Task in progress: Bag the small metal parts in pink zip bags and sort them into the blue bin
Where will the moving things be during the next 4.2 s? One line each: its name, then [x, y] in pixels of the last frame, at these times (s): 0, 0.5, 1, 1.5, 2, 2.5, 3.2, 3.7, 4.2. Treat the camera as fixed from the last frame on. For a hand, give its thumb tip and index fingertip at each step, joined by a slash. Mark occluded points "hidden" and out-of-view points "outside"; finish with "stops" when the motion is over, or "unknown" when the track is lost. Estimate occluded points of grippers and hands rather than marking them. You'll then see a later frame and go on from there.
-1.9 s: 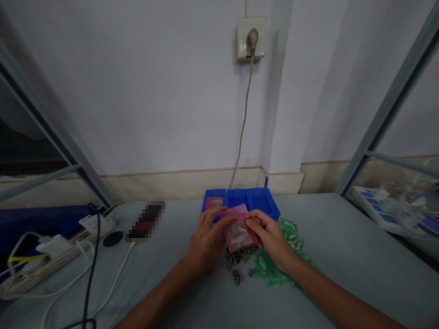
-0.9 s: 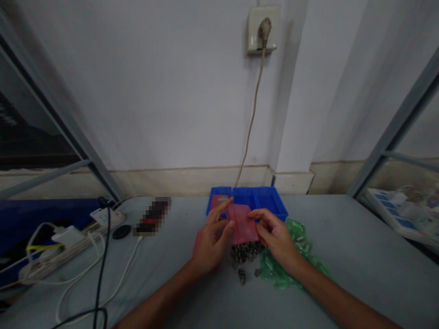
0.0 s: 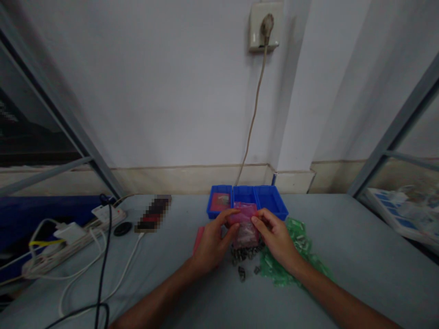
left hand: [237, 225]/[238, 210] [237, 221]/[235, 212] [240, 225]/[239, 230] [239, 224]/[238, 231] [243, 227]/[243, 227] [242, 225]/[241, 224] [231, 219]/[237, 210] [235, 217]/[230, 235] [238, 224]/[244, 234]

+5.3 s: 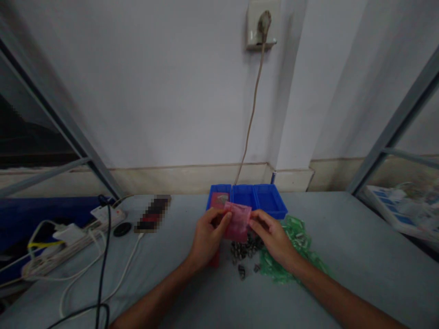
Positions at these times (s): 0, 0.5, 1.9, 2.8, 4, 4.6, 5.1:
pink zip bag with metal parts: [237, 222] [244, 229] [220, 197] stops
left hand: [231, 214]/[231, 217] [235, 218]/[231, 233] [220, 211]/[219, 201] [220, 212]/[220, 201] [223, 216]/[222, 203] [223, 215]/[222, 203] [225, 210]/[223, 203]
right hand: [249, 220]/[247, 223] [251, 217]/[250, 216] [258, 211]/[252, 214] stops

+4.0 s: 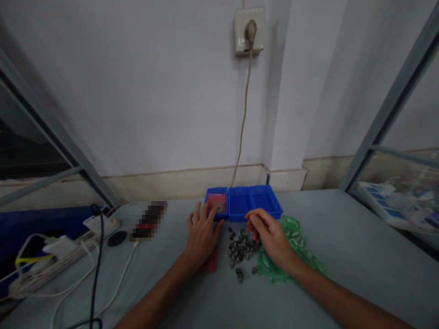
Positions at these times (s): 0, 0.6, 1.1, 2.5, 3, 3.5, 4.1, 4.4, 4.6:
left hand: [220, 220]/[219, 207] [220, 218]/[218, 207] [222, 213]/[219, 206] [221, 211]/[222, 210] [221, 213]/[222, 208] [225, 219]/[225, 216] [228, 226]/[225, 230] [229, 226]/[224, 229] [228, 224]/[225, 226]

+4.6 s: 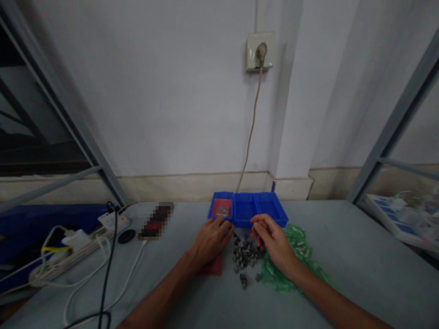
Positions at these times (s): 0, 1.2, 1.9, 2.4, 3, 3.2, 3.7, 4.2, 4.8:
pink zip bag with metal parts: [213, 262] [229, 270] [250, 231] [239, 224] [235, 229] [233, 230] [235, 224] [242, 220] [245, 238]
left hand: [233, 228]/[230, 231] [239, 224]/[241, 233] [236, 235]/[238, 221] [234, 228]/[237, 227] [232, 218]/[233, 228] [230, 217]/[232, 227] [224, 215]/[234, 222] [233, 230]/[239, 220] [232, 224]/[233, 232]
right hand: [254, 221]/[251, 223] [238, 262]/[233, 264] [260, 220]/[259, 223] [255, 221]/[252, 228] [249, 238]/[238, 235] [248, 246]/[236, 234] [253, 233]/[242, 226] [254, 228]/[250, 222] [253, 224]/[255, 222]

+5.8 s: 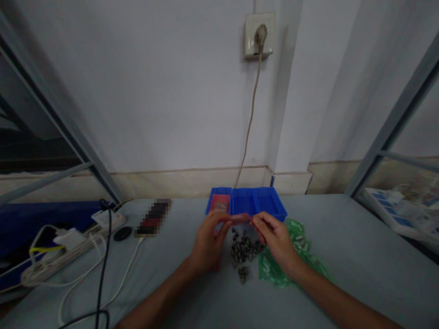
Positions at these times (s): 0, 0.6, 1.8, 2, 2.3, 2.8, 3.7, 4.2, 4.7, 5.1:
pink zip bag with metal parts: [239, 218] [239, 229] [242, 225] [242, 223] [242, 224] [244, 227] [244, 222] [250, 225] [246, 218] [247, 226]
left hand: [230, 222]/[233, 221] [231, 217]/[229, 206] [231, 226]/[240, 220] [232, 228]/[241, 219] [235, 230]/[241, 220] [230, 228]/[241, 218] [234, 224]/[234, 232] [238, 236]/[246, 232] [229, 228]/[243, 220] [235, 232]/[245, 223]
right hand: [253, 217]/[252, 226] [250, 220]/[246, 226] [251, 220]/[252, 213] [249, 222]/[250, 215] [247, 227]/[250, 228] [251, 221]/[253, 213] [253, 220]/[254, 225] [258, 215]/[263, 219] [267, 212]/[257, 220] [257, 215]/[257, 217]

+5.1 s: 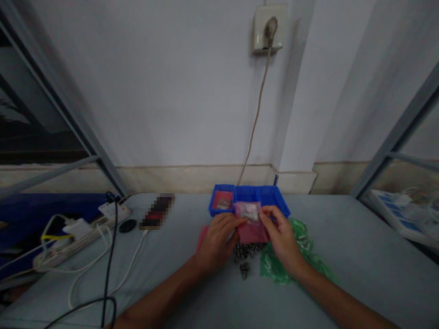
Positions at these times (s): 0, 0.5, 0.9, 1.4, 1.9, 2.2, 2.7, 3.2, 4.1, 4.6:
pink zip bag with metal parts: [250, 223] [243, 224] [241, 224] [250, 222] [242, 220] [245, 224] [251, 223] [244, 215] [240, 225] [249, 225]
left hand: [238, 228]/[248, 219] [233, 218]/[236, 216] [232, 217]/[235, 212] [236, 223]/[243, 214] [237, 218]/[231, 230] [238, 221]/[237, 226] [235, 223]/[245, 223] [231, 221]/[241, 211] [231, 212]/[228, 225] [234, 215]/[239, 224]
right hand: [261, 213]/[260, 214] [257, 214]/[252, 222] [251, 222]/[257, 219] [259, 215]/[254, 216] [253, 216]/[254, 227] [254, 215]/[258, 227] [257, 212]/[258, 225] [257, 215]/[252, 217] [252, 219]/[252, 218] [253, 218]/[252, 218]

